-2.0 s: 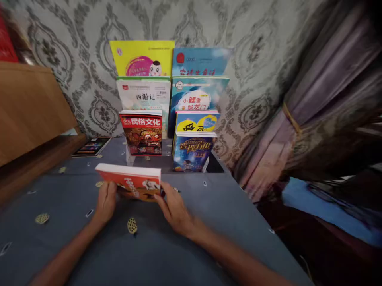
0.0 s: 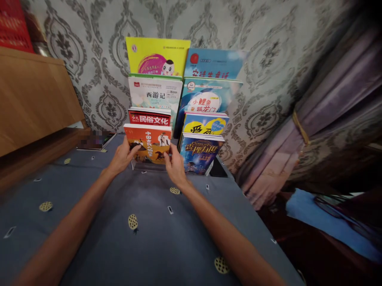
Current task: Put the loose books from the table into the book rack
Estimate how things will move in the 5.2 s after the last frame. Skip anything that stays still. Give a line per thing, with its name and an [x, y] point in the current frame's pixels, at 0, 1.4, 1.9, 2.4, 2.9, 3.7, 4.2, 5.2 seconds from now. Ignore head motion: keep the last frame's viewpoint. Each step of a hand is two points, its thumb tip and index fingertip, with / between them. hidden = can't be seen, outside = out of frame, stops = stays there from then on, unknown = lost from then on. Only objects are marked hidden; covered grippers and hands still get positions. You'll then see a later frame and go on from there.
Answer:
left hand: [139, 145]/[136, 137] [135, 146]/[133, 146] [135, 146]/[134, 146] [138, 148]/[131, 134] [138, 148]/[130, 134] [113, 157]/[111, 154] [103, 149]/[98, 148] [103, 150]/[101, 148]
right hand: [165, 153]/[164, 143] [163, 159]/[165, 145] [165, 158]/[166, 142] [165, 159]/[166, 143] [168, 166]/[168, 153] [159, 183]/[153, 179] stops

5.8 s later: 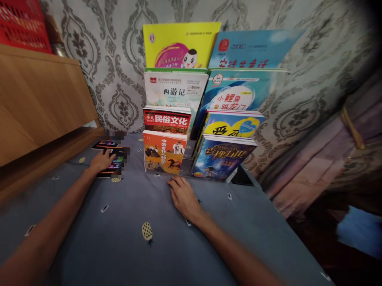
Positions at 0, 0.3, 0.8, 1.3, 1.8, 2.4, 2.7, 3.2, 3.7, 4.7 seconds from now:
black book with orange stripe: [112, 162] [113, 177] [122, 226] [180, 267] [180, 263] [180, 238] [183, 236] [190, 242] [207, 258] [198, 248]
left hand: [115, 154]/[110, 151] [117, 166]/[117, 161] [129, 197]/[124, 187] [153, 209]/[156, 204] [154, 211]/[157, 200] [157, 197]/[160, 188] [159, 194]/[162, 188] [181, 201]/[187, 194] [179, 258]/[199, 261] [151, 264]/[151, 233]
right hand: [172, 188]/[166, 184] [171, 188]/[166, 184] [170, 190]/[164, 185] [165, 209]/[154, 198] [167, 217]/[166, 199] [182, 205]/[178, 191] [190, 200]/[181, 189] [194, 197]/[188, 180] [191, 198]/[185, 183] [184, 202]/[182, 186]

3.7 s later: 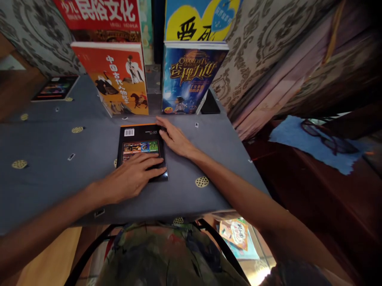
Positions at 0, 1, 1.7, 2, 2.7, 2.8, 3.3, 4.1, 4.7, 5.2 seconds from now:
black book with orange stripe: [141, 153] [139, 150] [123, 144] [122, 142] [123, 141] [122, 141] [123, 143] [117, 150] [116, 146] [116, 146]
left hand: [149, 174]/[166, 171] [122, 181]/[122, 164] [148, 151]/[143, 144] [147, 148]/[142, 145] [144, 144]/[139, 148] [143, 144]/[139, 148] [148, 150]/[143, 146] [129, 176]/[132, 154] [120, 172]/[127, 164] [120, 172]/[127, 165]
right hand: [158, 130]/[153, 117] [155, 136]/[153, 123] [161, 124]/[155, 124] [163, 123]/[156, 122] [167, 120]/[159, 119] [167, 120]/[158, 119] [157, 134]/[151, 136] [144, 134]/[138, 127] stops

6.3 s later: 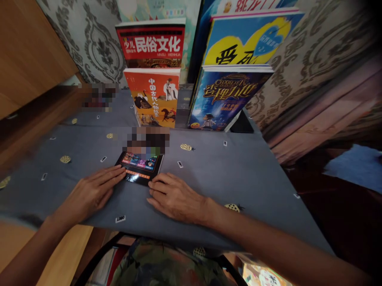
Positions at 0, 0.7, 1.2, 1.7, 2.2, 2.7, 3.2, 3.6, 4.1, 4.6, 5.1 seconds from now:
black book with orange stripe: [142, 159] [142, 157] [141, 156] [143, 158] [141, 145] [137, 136] [143, 133] [146, 108] [151, 85] [153, 92] [154, 94]
left hand: [114, 187]/[130, 174] [138, 148]/[142, 140] [135, 134]/[135, 127] [136, 134]/[137, 132] [126, 125]/[127, 114] [135, 138]/[131, 126] [138, 136]/[133, 127] [138, 118]/[132, 103] [139, 102]/[132, 84] [139, 107]/[135, 98] [138, 105]/[134, 99]
right hand: [146, 202]/[150, 197] [161, 149]/[159, 143] [163, 145]/[163, 137] [164, 145]/[166, 132] [157, 141]/[158, 141] [163, 150]/[157, 149] [171, 140]/[164, 136] [174, 117]/[168, 113] [176, 98]/[172, 96] [176, 103]/[174, 101] [177, 106]/[175, 102]

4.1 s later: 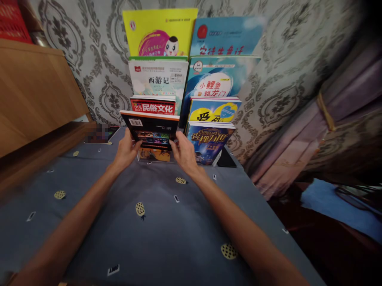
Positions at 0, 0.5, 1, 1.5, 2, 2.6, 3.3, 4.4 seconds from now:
black book with orange stripe: [152, 131] [153, 135] [154, 137] [154, 143] stops
left hand: [141, 141]/[137, 129] [141, 145]/[138, 138] stops
right hand: [172, 141]/[168, 140] [171, 144]/[169, 143] [172, 146]/[171, 143] stops

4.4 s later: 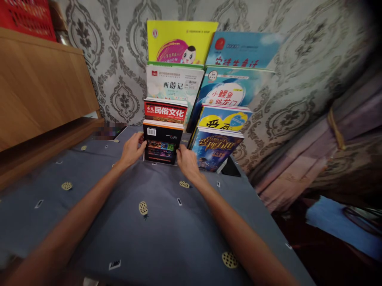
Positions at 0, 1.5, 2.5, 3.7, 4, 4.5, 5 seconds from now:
black book with red stripe: [109, 131] [110, 132] [107, 180] [158, 220] [159, 220] [159, 220] [155, 207]
left hand: [145, 141]/[146, 138] [119, 142]/[117, 138] [112, 155]/[112, 153] [153, 181]/[163, 176] [153, 184]/[164, 179] [146, 186]/[155, 182] [141, 181]/[147, 175]
right hand: [178, 151]/[178, 149] [170, 183]/[162, 181] [168, 183]/[161, 182] [155, 196]/[151, 185] [162, 200]/[162, 185] [175, 200]/[171, 186] [168, 189]/[165, 178]

